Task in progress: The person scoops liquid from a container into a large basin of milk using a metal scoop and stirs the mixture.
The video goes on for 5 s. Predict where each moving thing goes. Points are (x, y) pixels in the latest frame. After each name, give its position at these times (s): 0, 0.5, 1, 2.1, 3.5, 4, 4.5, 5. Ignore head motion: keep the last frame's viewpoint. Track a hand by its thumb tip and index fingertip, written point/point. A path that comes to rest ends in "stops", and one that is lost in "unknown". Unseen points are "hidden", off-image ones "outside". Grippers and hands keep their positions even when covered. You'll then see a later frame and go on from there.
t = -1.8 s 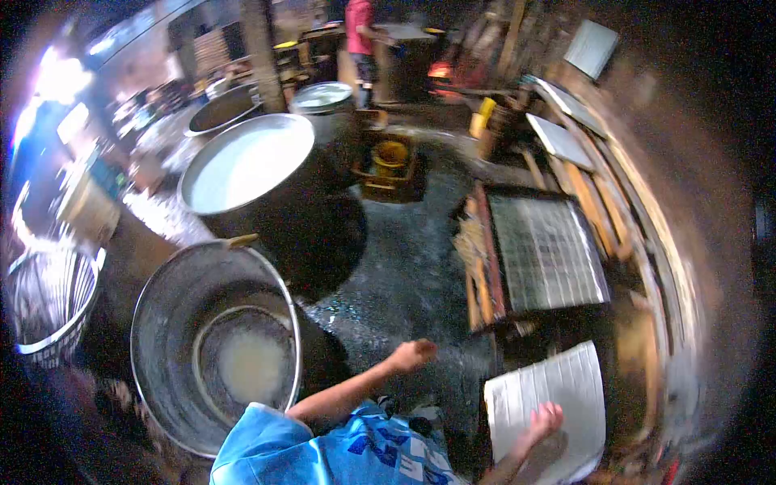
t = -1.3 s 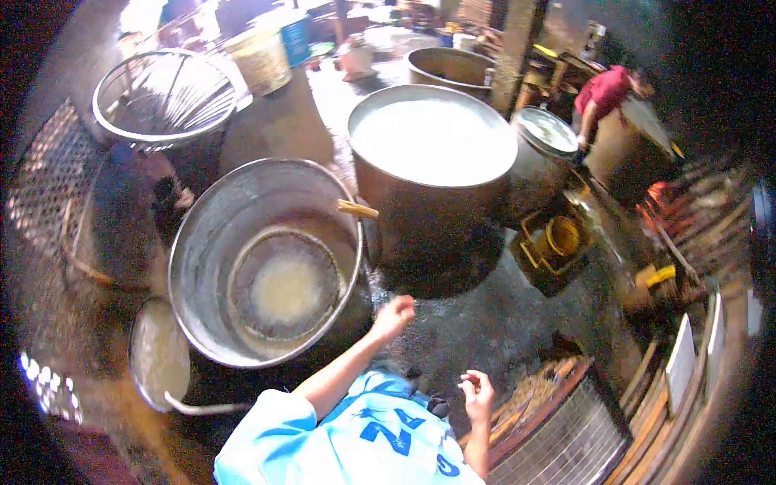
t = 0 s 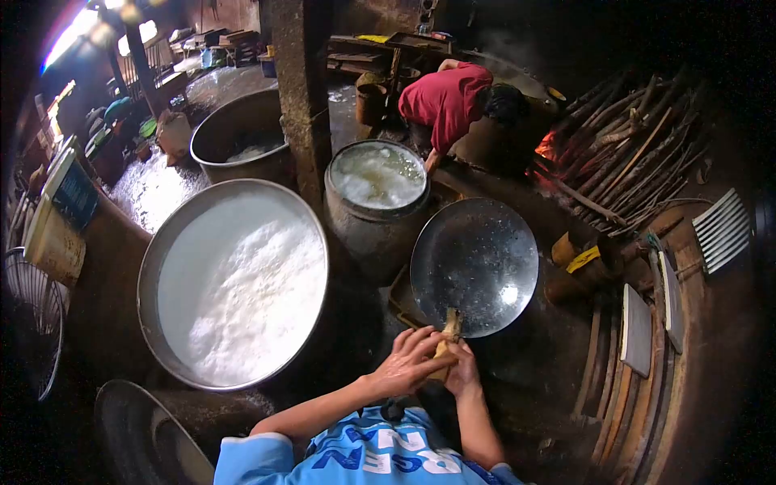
round metal scoop with wooden handle: (474, 268) (456, 230) (398, 145) (368, 163) (234, 299) (259, 183) (380, 136) (364, 169)
left hand: (427, 375)/(448, 355) (316, 302)/(312, 295) (249, 275)/(243, 268) (358, 370)/(362, 369) (375, 441)/(377, 441) (294, 422)/(293, 418) (340, 375)/(344, 373) (334, 371)/(333, 368)
right hand: (452, 343)/(445, 335) (442, 285)/(443, 287) (389, 199)/(393, 201) (396, 203)/(399, 200) (276, 318)/(276, 315) (303, 194)/(308, 189) (415, 165)/(416, 159) (387, 205)/(389, 206)

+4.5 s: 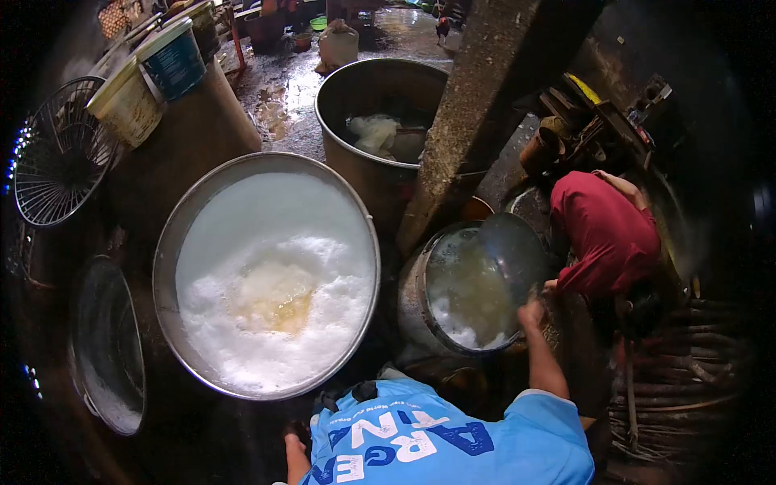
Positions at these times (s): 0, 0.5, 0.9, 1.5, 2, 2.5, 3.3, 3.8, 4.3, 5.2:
round metal scoop with wooden handle: (514, 258) (468, 273) (485, 283) (347, 293) (243, 307) (299, 254) (484, 275) (477, 279) (467, 280) (248, 310)
left hand: (291, 418)/(296, 420) (282, 425)/(285, 421) (306, 447)/(311, 446) (258, 438)/(259, 434) (265, 473)/(268, 471) (242, 433)/(244, 430) (298, 419)/(301, 420) (291, 430)/(293, 426) (293, 432)/(295, 430) (276, 471)/(277, 469)
right hand: (522, 306)/(530, 299) (460, 324)/(462, 326) (487, 339)/(489, 341) (381, 356)/(383, 354) (267, 356)/(268, 356) (335, 293)/(343, 291) (481, 320)/(484, 318) (469, 324)/(471, 327) (480, 339)/(481, 341) (275, 355)/(276, 355)

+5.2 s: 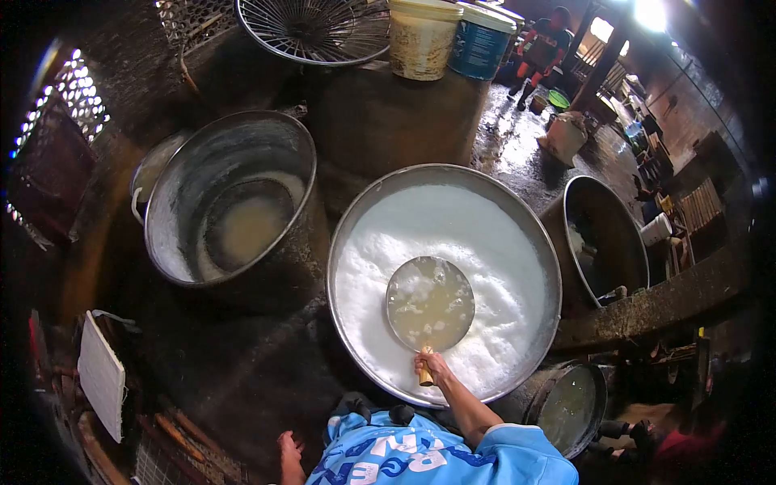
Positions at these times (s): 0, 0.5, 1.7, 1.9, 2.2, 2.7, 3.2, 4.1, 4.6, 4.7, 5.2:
round metal scoop with wooden handle: (429, 304) (527, 306) (568, 400) (574, 406) (582, 409) (513, 352) (436, 307) (599, 399) (554, 395) (553, 392) (577, 410)
left hand: (290, 430)/(290, 428) (312, 385)/(314, 382) (364, 424)/(366, 424) (359, 421)/(362, 421) (358, 420)/(360, 420) (319, 403)/(322, 400) (291, 429)/(291, 428) (371, 393)/(374, 393) (371, 416)/(374, 413) (370, 420)/(373, 418) (353, 417)/(356, 415)
right hand: (418, 356)/(419, 357) (527, 358)/(537, 357) (540, 424)/(538, 426) (542, 437)/(541, 439) (556, 448)/(554, 450) (498, 410)/(500, 411) (424, 358)/(424, 359) (582, 437)/(588, 441) (528, 414)/(526, 414) (525, 411)/(523, 411) (547, 441)/(545, 443)

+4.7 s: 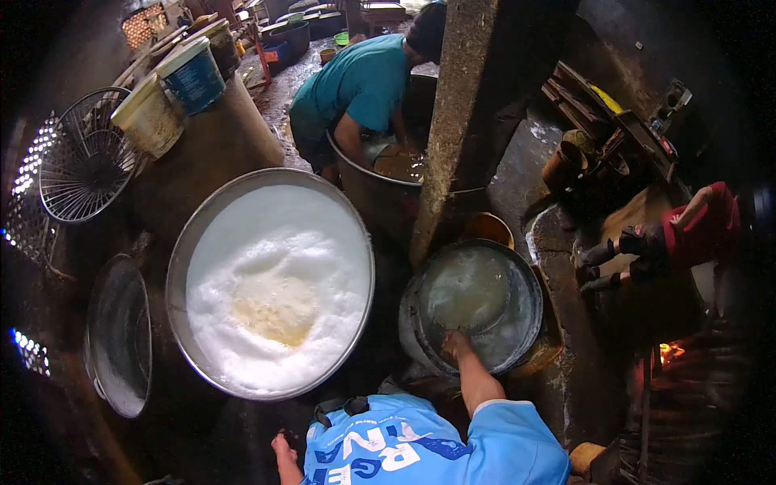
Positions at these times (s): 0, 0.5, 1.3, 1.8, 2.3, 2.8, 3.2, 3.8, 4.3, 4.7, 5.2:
round metal scoop with wooden handle: (463, 292) (482, 301) (280, 314) (244, 313) (287, 284) (206, 246) (165, 289) (225, 325) (281, 337) (281, 252) (267, 301)
left hand: (282, 431)/(285, 428) (280, 435)/(283, 432) (251, 446)/(254, 444) (252, 471)/(256, 470) (246, 450)/(248, 449) (230, 436)/(233, 432) (222, 450)/(226, 449) (209, 429)/(214, 428) (221, 410)/(223, 407) (247, 436)/(249, 435) (239, 434)/(241, 430)
right hand: (447, 329)/(446, 331) (474, 353)/(475, 356) (305, 368)/(306, 369) (260, 356)/(262, 356) (313, 325)/(316, 324) (244, 278)/(246, 256) (184, 290)/(184, 277) (244, 324)/(246, 320) (313, 342)/(314, 330) (321, 271)/(322, 253) (301, 311)/(302, 302)

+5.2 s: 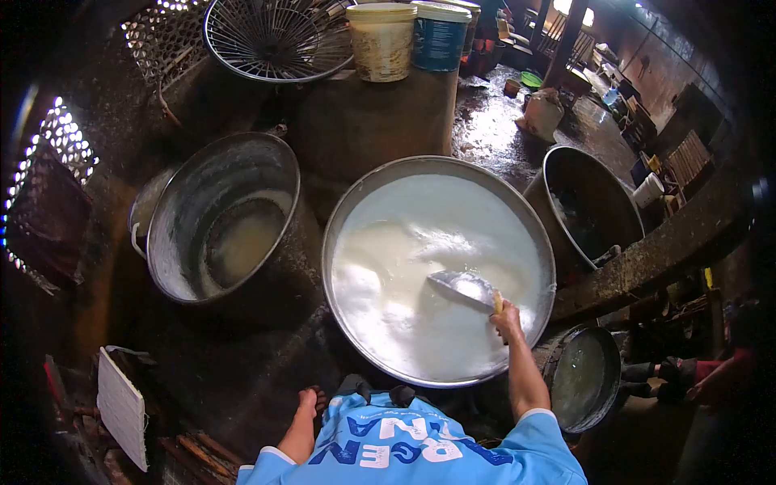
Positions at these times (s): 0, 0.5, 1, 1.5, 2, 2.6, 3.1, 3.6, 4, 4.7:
round metal scoop with wooden handle: (463, 290) (388, 306) (360, 219) (398, 282) (465, 333) (496, 279) (422, 302) (372, 290) (366, 240) (445, 333)
left hand: (314, 388)/(319, 386) (290, 355)/(295, 354) (272, 362)/(277, 361) (278, 372)/(283, 372) (311, 363)/(315, 360) (312, 392)/(318, 389) (302, 379)/(307, 376) (281, 354)/(286, 353) (273, 371)/(278, 371) (305, 360)/(309, 358)
right hand: (495, 317)/(498, 309) (418, 343)/(425, 334) (400, 247)/(404, 235) (428, 299)/(432, 293) (503, 354)/(504, 344) (528, 305)/(530, 296) (451, 336)/(456, 328) (408, 332)/(413, 316) (404, 259)/(406, 253) (476, 351)/(479, 345)

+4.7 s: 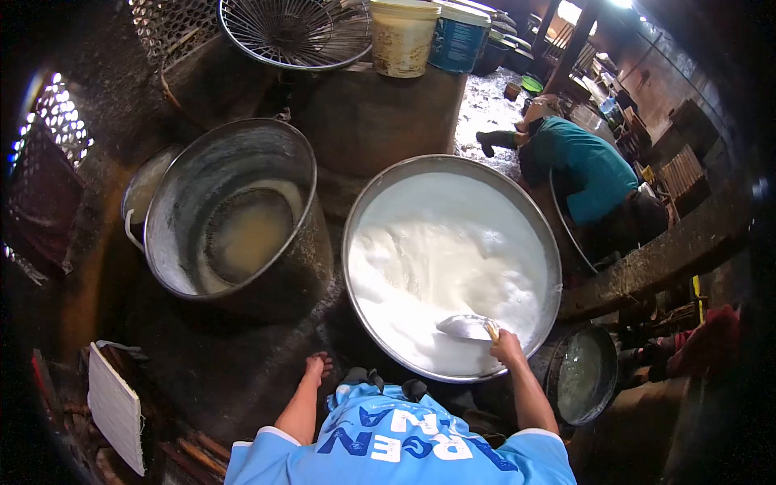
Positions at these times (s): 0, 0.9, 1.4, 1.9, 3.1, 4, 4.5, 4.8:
round metal scoop with wooden handle: (466, 327) (488, 285) (421, 306) (398, 224) (512, 325) (452, 306) (402, 297) (391, 217)
left hand: (322, 357)/(326, 355) (327, 391)/(333, 387) (311, 367)/(317, 365) (291, 361)/(294, 359) (339, 371)/(341, 370) (323, 384)/(328, 381) (301, 358)/(307, 358) (289, 370)/(294, 369)
right hand: (496, 344)/(498, 339) (517, 312)/(519, 306) (450, 341)/(454, 329) (442, 261)/(444, 247) (560, 343)/(558, 327) (480, 339)/(484, 330) (449, 339)/(450, 320) (436, 248)/(439, 236)

